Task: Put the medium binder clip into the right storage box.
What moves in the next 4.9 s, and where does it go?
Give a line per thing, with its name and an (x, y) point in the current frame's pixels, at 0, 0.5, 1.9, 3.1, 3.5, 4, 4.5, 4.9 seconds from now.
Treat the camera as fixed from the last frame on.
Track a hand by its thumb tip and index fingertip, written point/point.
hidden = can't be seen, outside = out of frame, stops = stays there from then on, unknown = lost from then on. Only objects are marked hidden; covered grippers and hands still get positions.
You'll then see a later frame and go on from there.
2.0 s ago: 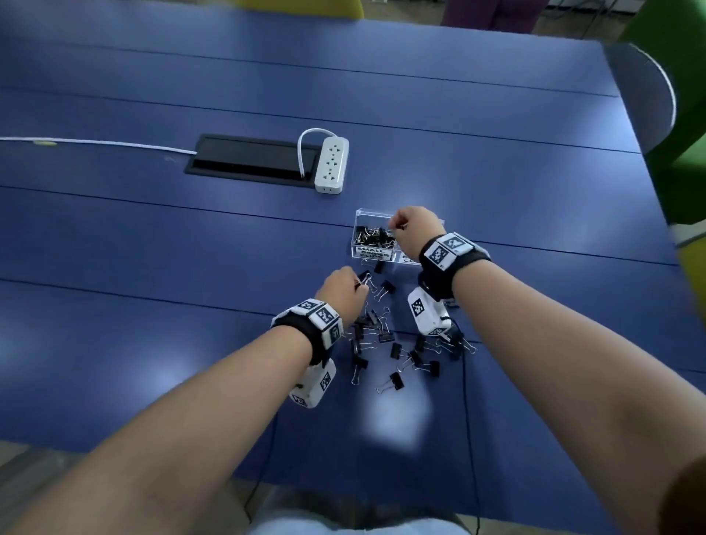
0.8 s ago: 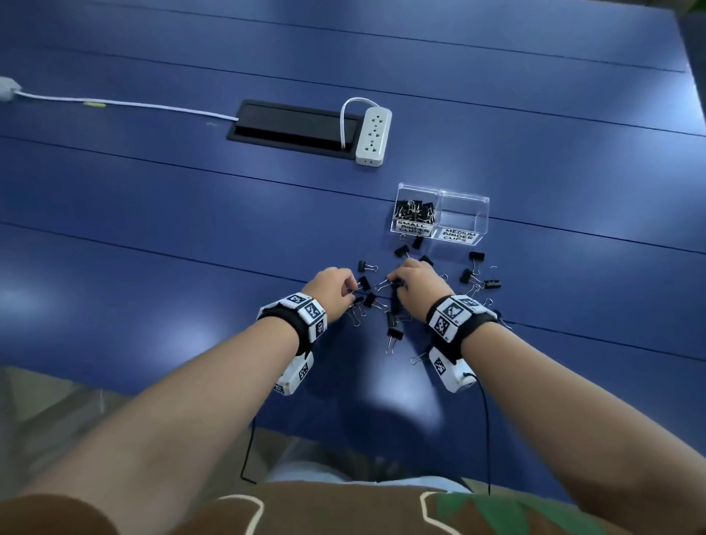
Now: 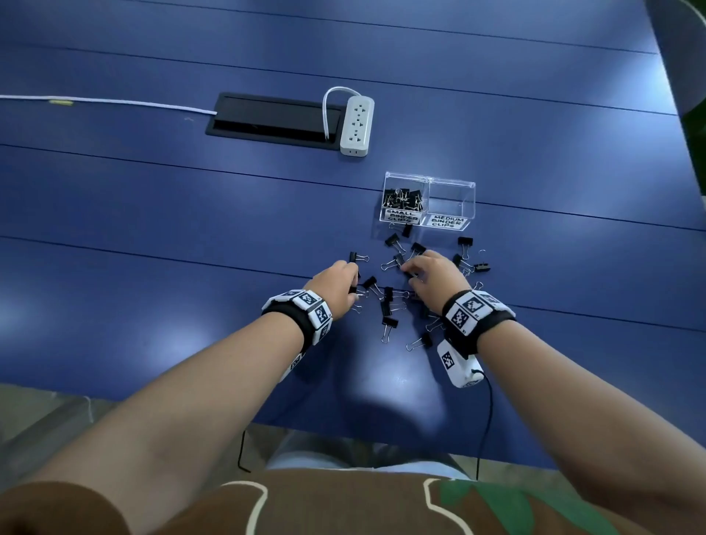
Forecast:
black binder clip: (466, 243) (466, 243) (466, 243) (466, 243) (466, 243) (477, 249) (456, 203) hidden
black binder clip: (481, 268) (481, 268) (481, 264) (468, 205) (446, 205) hidden hidden hidden
left hand: (356, 294)/(353, 285) (363, 267)/(373, 279) (402, 197)/(407, 188) (427, 268)/(427, 255) (432, 255)/(433, 246) (453, 207)/(447, 192) (376, 273)/(382, 271) (353, 307)/(355, 299)
right hand: (414, 279)/(401, 271) (435, 321)/(441, 313) (476, 269)/(476, 253) (464, 211)/(464, 209) (480, 205)/(476, 202) (477, 255)/(477, 251) (461, 205)/(458, 201) (429, 304)/(414, 290)

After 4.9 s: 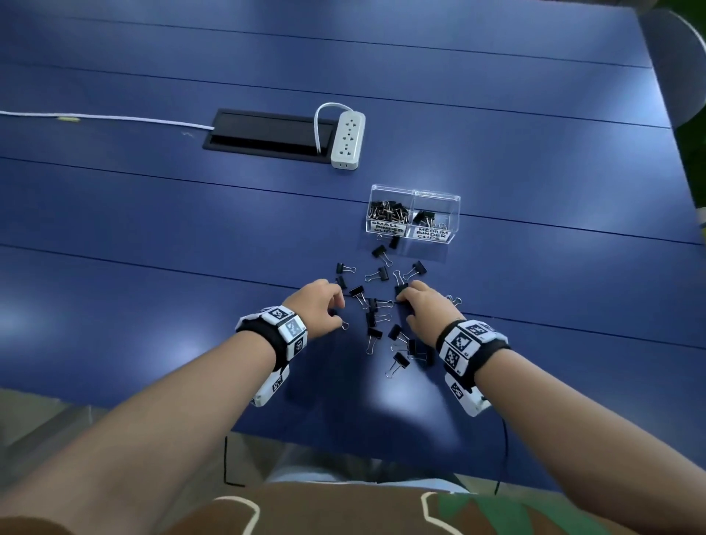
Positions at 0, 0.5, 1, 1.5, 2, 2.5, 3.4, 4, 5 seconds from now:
black binder clip: (418, 269) (418, 269) (418, 269) (418, 269) (418, 269) (418, 269) (418, 269) (422, 267) (422, 213)
left hand: (337, 318)/(340, 310) (331, 319)/(337, 308) (346, 289)/(342, 278) (352, 283)/(348, 270) (356, 281)/(357, 274) (418, 215)/(417, 209) (428, 308)/(429, 299) (412, 271)/(412, 254) (429, 220)/(422, 214)
right hand: (413, 315)/(399, 302) (374, 299)/(369, 298) (375, 305)/(375, 294) (379, 302)/(377, 298) (434, 215)/(432, 214) (485, 221)/(471, 217) (446, 332)/(449, 327) (445, 316)/(443, 302) (452, 211)/(443, 205)

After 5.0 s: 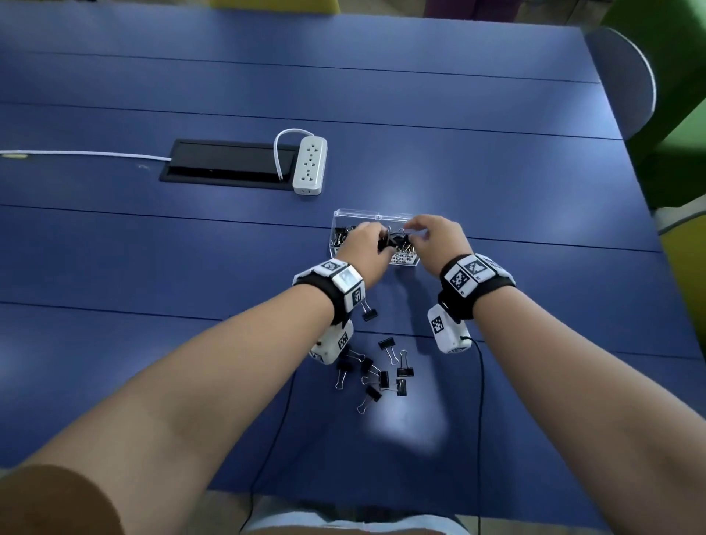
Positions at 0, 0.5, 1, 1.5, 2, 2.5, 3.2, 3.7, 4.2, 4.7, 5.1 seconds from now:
black binder clip: (372, 394) (372, 394) (372, 394) (372, 394) (372, 394) (372, 394) (372, 394) (366, 399) (399, 329) (406, 233) hidden
black binder clip: (402, 386) (402, 386) (402, 386) (395, 383) (412, 320) (406, 237) hidden hidden hidden hidden hidden
black binder clip: (343, 368) (343, 368) (343, 368) (343, 368) (343, 368) (343, 368) (343, 368) (343, 367) (340, 367) (352, 318) (376, 235)
left hand: (391, 247)/(384, 240) (390, 275)/(403, 261) (372, 354)/(379, 345) (366, 351)/(373, 335) (363, 362)/(365, 344) (370, 353)/(370, 340) (393, 247)/(398, 236) (335, 366)/(353, 359) (332, 368)/(341, 361) (350, 322)/(351, 315) (372, 235)/(375, 228)
right hand: (414, 236)/(405, 230) (421, 378)/(398, 366) (413, 378)/(409, 376) (402, 397)/(397, 390) (419, 331)/(404, 330) (412, 240)/(399, 237) (399, 372)/(386, 363) (373, 402)/(357, 393) (392, 337)/(392, 335) (408, 239)/(403, 231) (385, 301)/(378, 283)

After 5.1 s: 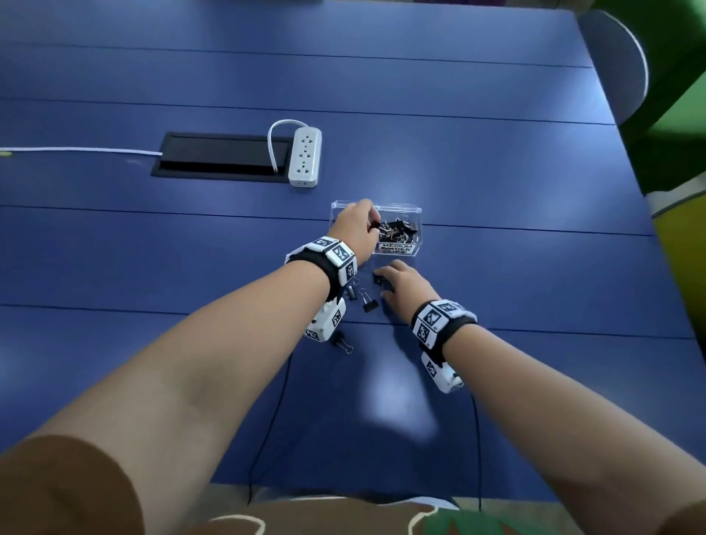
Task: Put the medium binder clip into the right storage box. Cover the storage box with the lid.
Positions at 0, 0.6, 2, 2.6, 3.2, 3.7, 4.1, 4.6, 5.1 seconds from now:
black binder clip: (360, 260) (360, 260) (360, 260) (360, 260) (384, 277) (413, 222) hidden hidden hidden
black binder clip: (345, 271) (345, 271) (345, 271) (345, 271) (345, 271) (345, 271) (345, 271) (351, 284) (424, 214)
black binder clip: (370, 304) (370, 304) (364, 299) (399, 226) hidden hidden hidden hidden hidden
black binder clip: hidden hidden (332, 313) (336, 316) (362, 232) hidden hidden hidden hidden
left hand: (372, 226)/(374, 219) (369, 245)/(380, 224) (323, 315)/(333, 301) (335, 318)/(332, 310) (368, 240)/(370, 235) (388, 233)/(391, 221) (318, 245)/(327, 224) (321, 293)/(320, 288) (388, 212)/(391, 211)
right hand: (386, 292)/(377, 274) (410, 246)/(412, 232) (360, 306)/(365, 296) (394, 225)/(395, 213) (391, 283)/(392, 282) (419, 233)/(423, 232) (403, 233)/(402, 237) (352, 285)/(350, 280) (427, 221)/(426, 215)

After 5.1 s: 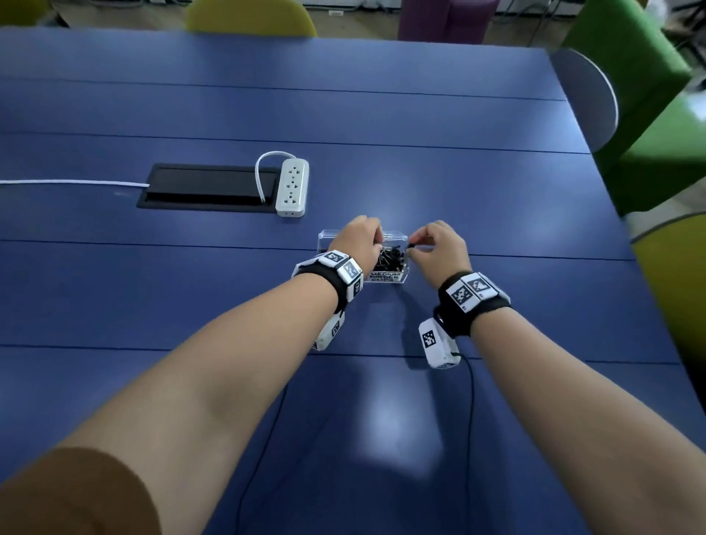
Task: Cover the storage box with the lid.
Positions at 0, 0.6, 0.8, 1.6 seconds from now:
clear plastic box lid: (364, 235) (364, 235) (363, 234) (364, 262)
left hand: (374, 243)/(377, 242) (328, 228)/(328, 221) (322, 225)/(318, 237) (329, 268)/(330, 245)
right hand: (413, 251)/(412, 246) (408, 233)/(407, 240) (403, 226)/(401, 256) (391, 279)/(396, 271)

